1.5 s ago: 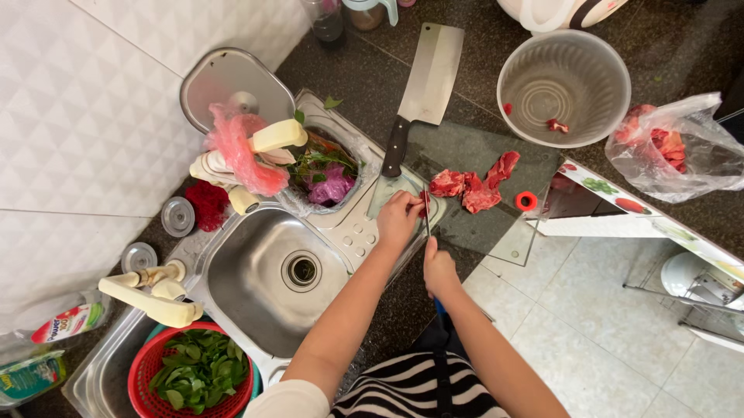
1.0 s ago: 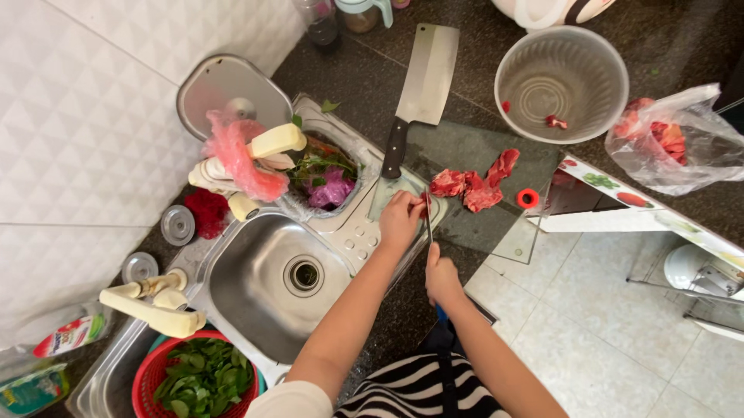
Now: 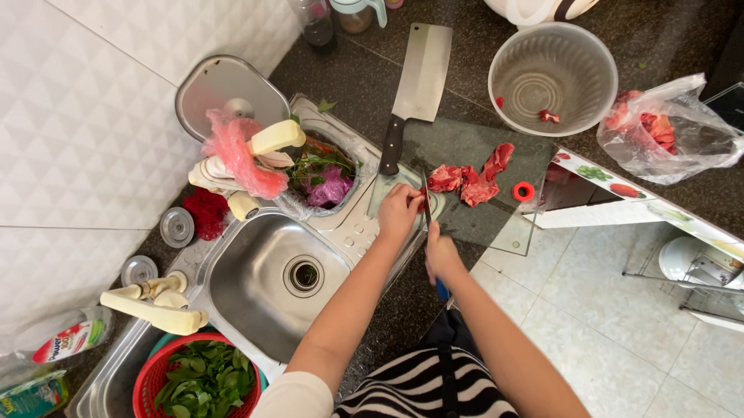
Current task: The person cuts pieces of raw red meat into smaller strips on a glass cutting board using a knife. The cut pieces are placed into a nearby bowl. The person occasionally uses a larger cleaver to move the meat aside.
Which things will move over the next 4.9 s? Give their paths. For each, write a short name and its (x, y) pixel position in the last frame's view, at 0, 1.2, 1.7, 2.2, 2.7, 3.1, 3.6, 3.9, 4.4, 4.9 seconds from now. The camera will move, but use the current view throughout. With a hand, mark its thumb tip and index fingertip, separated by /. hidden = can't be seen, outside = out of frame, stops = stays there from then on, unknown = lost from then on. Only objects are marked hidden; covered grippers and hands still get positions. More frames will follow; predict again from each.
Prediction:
blue-handled knife: (429, 221) (430, 233) (428, 236) (426, 237) (427, 241) (424, 207) (425, 204) (427, 206) (446, 206) (498, 208)
thin fatty strip of meat: hidden hidden hidden hidden hidden hidden hidden hidden (443, 195) (489, 193)
left hand: (421, 198)/(414, 199) (422, 198)/(417, 198) (421, 198)/(417, 198) (421, 200)/(416, 199) (420, 200)/(415, 201) (418, 205)/(415, 203) (423, 209)/(419, 200) (424, 212)/(419, 203) (422, 207)/(422, 191) (482, 198)/(488, 183)
right hand: (431, 223)/(427, 260) (434, 230)/(429, 266) (431, 232)/(427, 265) (431, 238)/(427, 274) (431, 242)/(425, 277) (427, 206)/(417, 242) (430, 205)/(421, 241) (432, 205)/(423, 242) (448, 225)/(465, 235) (497, 225)/(516, 217)

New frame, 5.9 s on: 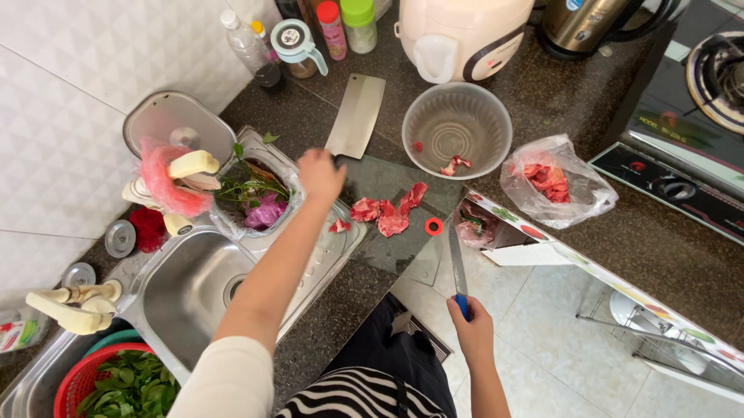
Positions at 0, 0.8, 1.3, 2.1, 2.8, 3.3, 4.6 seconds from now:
blue-handled knife: (459, 279) (432, 222) (421, 218) (372, 200) (375, 220) (369, 196) (363, 236)
black-handled cleaver: (351, 131) (363, 161) (360, 205) (367, 210) (341, 222) (363, 203) (350, 198)
left hand: (344, 169)/(328, 153) (320, 227)/(312, 220) (322, 291)/(322, 286) (328, 298)/(328, 293) (321, 299)/(319, 297) (323, 294)/(321, 288) (309, 290)/(302, 279)
right hand: (450, 302)/(453, 301) (451, 237)/(425, 261) (435, 233)/(429, 254) (394, 212)/(385, 246) (382, 240)/(397, 227) (390, 209)/(384, 242) (387, 260)/(383, 241)

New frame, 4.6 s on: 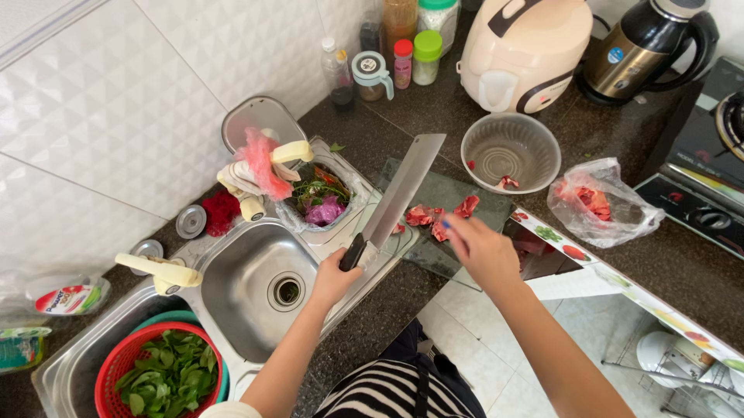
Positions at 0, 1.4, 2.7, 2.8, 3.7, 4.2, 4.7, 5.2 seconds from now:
blue-handled knife: (428, 211) (438, 221) (440, 200) (463, 213) (461, 195) (451, 170) (466, 187) (483, 201)
black-handled cleaver: (395, 200) (381, 202) (403, 189) (402, 184) (442, 202) (417, 202) (409, 192) (406, 195)
left hand: (359, 269)/(351, 260) (371, 266)/(369, 264) (378, 259)/(376, 256) (378, 256)/(376, 256) (400, 268)/(399, 262) (381, 266)/(380, 264) stops
right hand: (448, 233)/(444, 218) (458, 232)/(456, 249) (463, 228)/(460, 204) (486, 238)/(483, 217) (484, 228)/(484, 205) (464, 203)/(465, 188) (476, 212)/(481, 198) (488, 223)/(490, 213)

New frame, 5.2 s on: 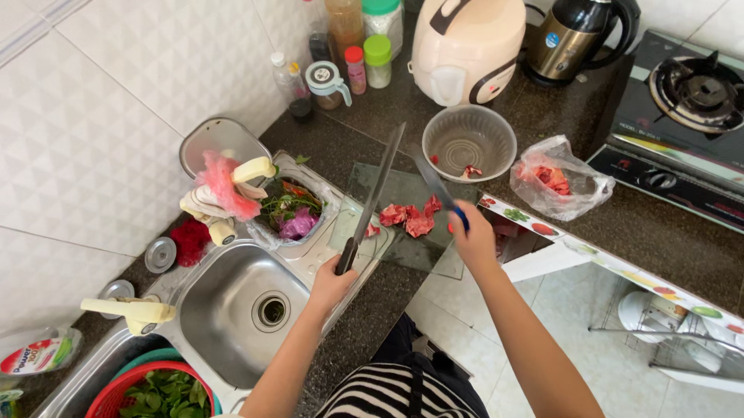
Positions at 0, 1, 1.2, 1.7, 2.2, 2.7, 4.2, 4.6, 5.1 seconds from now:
blue-handled knife: (443, 195) (420, 217) (443, 199) (437, 226) (416, 203) (419, 165) (418, 223) (391, 169) (384, 158)
black-handled cleaver: (372, 200) (350, 205) (360, 195) (365, 199) (378, 198) (399, 196) (358, 200) (381, 186) (374, 188)
left hand: (354, 272)/(351, 272) (347, 276)/(345, 275) (349, 273)/(345, 272) (351, 275)/(349, 274) (358, 273)/(357, 268) (368, 275)/(364, 266) (361, 271)/(359, 267) (368, 264)/(366, 262) (363, 260)/(359, 259)
right hand: (451, 216)/(452, 206) (436, 230)/(420, 214) (454, 214)/(449, 214) (453, 229)/(459, 232) (433, 228)/(432, 206) (436, 194)/(425, 212) (434, 232)/(448, 238) (425, 207)/(422, 184) (416, 184)/(410, 194)

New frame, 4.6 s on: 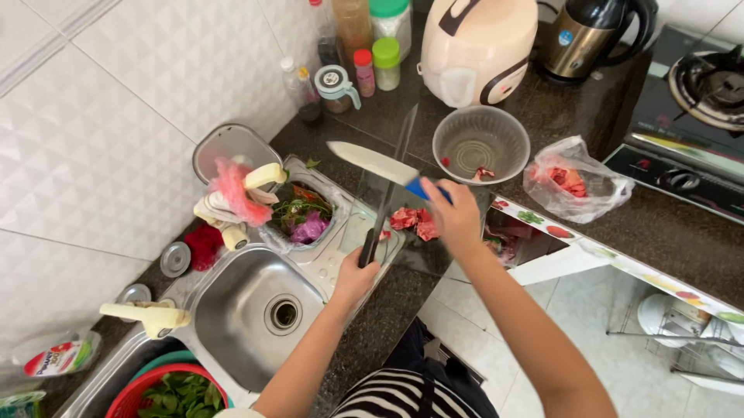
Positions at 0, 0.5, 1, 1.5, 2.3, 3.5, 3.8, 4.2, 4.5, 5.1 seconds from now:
blue-handled knife: (399, 173) (392, 162) (450, 239) (478, 254) (436, 263) (379, 273) (379, 270) (381, 266) (381, 258) (395, 240)
black-handled cleaver: (389, 189) (382, 191) (357, 178) (384, 184) (379, 188) stops
small chunk of raw meat: (385, 235) (385, 235) (385, 235) (385, 235) (385, 235) (361, 240) stops
left hand: (376, 267)/(374, 265) (372, 263)/(368, 262) (343, 236)/(333, 231) (359, 225)/(347, 219) (371, 245)/(380, 225) (369, 245)/(367, 242) stops
right hand: (433, 211)/(430, 188) (424, 188)/(418, 197) (468, 264)/(467, 274) (489, 281)/(472, 291) (425, 288)/(430, 284) (381, 291)/(386, 284) (383, 288)/(390, 294) (385, 281)/(393, 289) (384, 272)/(393, 281) (397, 257)/(405, 267)

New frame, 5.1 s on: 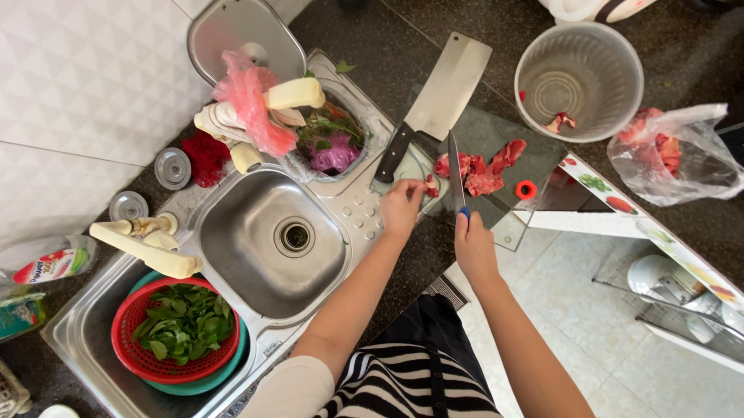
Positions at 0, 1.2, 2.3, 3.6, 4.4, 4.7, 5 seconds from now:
blue-handled knife: (459, 194) (437, 216) (442, 211) (449, 242) (431, 226) (431, 223) (432, 220)
right hand: (459, 218)/(464, 227) (441, 237)/(443, 246) (450, 229)/(455, 240) (450, 262)/(445, 275) (435, 249)/(433, 257) (435, 243)/(438, 254) (436, 237)/(437, 248)

